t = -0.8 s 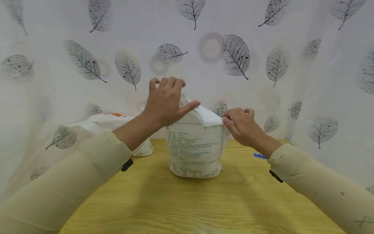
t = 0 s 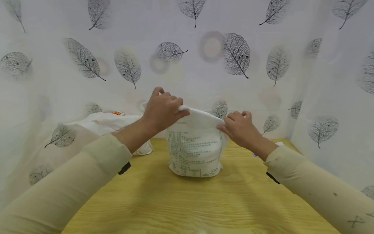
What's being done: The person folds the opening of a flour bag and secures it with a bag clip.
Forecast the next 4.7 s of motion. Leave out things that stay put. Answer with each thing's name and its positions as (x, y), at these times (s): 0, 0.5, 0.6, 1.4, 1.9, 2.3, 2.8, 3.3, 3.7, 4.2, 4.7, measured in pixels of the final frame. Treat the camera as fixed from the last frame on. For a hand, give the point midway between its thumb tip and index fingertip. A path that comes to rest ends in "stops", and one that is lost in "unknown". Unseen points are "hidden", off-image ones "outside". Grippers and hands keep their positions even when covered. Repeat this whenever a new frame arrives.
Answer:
blue and white bag clip: (256, 155) (256, 155) (256, 155) (256, 155) (256, 155) (256, 155) (256, 155) (272, 158) (270, 158) (261, 153) (269, 143)
right hand: (223, 129) (227, 131) (227, 130) (250, 130) (262, 138) (269, 148) (272, 154) (274, 161) (271, 157) (264, 154) (263, 145)

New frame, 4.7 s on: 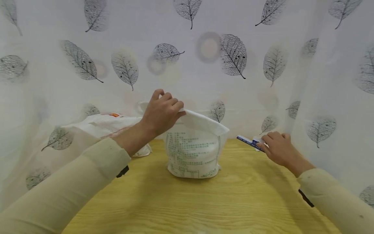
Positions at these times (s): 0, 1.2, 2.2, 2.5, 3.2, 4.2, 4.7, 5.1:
blue and white bag clip: (254, 144) (245, 134) (241, 135) (240, 134) (230, 132) (219, 128) (217, 125) (214, 124)
right hand: (261, 145) (256, 133) (253, 135) (249, 134) (244, 133) (233, 129) (231, 128) (227, 126)

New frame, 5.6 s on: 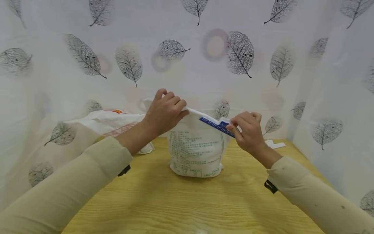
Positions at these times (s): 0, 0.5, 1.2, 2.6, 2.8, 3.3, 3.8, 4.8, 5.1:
white flour bag with green print: (196, 142) (195, 142) (195, 143) (196, 152) (197, 152) (192, 151) (193, 152) (199, 153) (199, 153)
blue and white bag clip: (220, 125) (215, 124) (208, 121) (204, 139) (202, 145) (202, 155) (201, 156) stops
left hand: (186, 110) (185, 110) (185, 111) (178, 133) (176, 142) (180, 160) (181, 158) (186, 140) (184, 139)
right hand: (229, 126) (224, 124) (217, 122) (211, 141) (211, 146) (214, 153) (213, 147) (212, 138) (213, 138)

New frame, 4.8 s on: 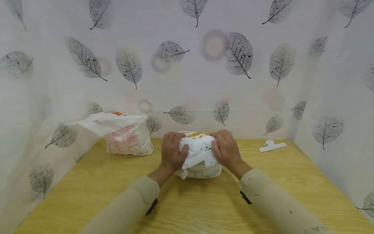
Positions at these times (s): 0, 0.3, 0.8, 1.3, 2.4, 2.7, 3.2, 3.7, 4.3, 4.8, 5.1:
white flour bag with green print: (199, 154) (199, 153) (200, 152) (201, 149) (201, 146) (201, 145) (202, 144) (202, 142) stops
blue and white bag clip: (199, 159) (199, 158) (201, 155) (202, 153) (203, 149) (203, 148) (205, 146) (206, 143) (208, 141) (210, 138) (210, 138)
left hand: (185, 141) (184, 140) (184, 137) (185, 136) (186, 133) (187, 133) (187, 131) (188, 130) (188, 128) (182, 139) (183, 148)
right hand: (212, 138) (213, 139) (214, 135) (215, 134) (215, 131) (215, 130) (216, 128) (215, 126) (216, 124) (223, 133) (214, 149)

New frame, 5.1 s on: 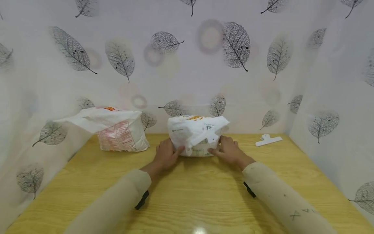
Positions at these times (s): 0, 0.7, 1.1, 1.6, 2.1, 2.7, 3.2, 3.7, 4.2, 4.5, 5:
white flour bag with green print: (196, 136) (195, 135) (195, 134) (195, 134) (195, 132) (196, 130) (196, 129) stops
blue and white bag clip: (206, 134) (206, 134) (206, 132) (206, 132) (206, 130) (206, 128) (206, 126) stops
left hand: (179, 144) (177, 144) (177, 145) (178, 145) (178, 144) (178, 142) (178, 139) (178, 138) (177, 138) (176, 143) (168, 143)
right hand: (210, 145) (214, 145) (213, 145) (214, 143) (214, 143) (214, 139) (214, 138) (214, 137) (214, 137) (215, 142) (211, 148)

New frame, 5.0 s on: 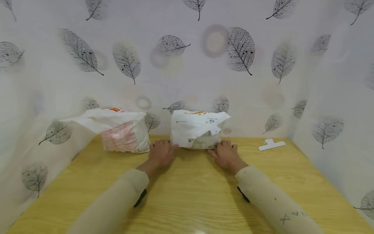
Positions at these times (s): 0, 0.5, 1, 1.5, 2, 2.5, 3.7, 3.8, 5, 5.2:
left hand: (172, 144) (165, 150) (159, 156) (152, 157) (147, 156) (134, 153) (114, 148) (114, 147) (114, 143) (114, 143)
right hand: (213, 150) (208, 150) (201, 155) (196, 158) (188, 158) (179, 160) (162, 160) (160, 161) (146, 152) (145, 152)

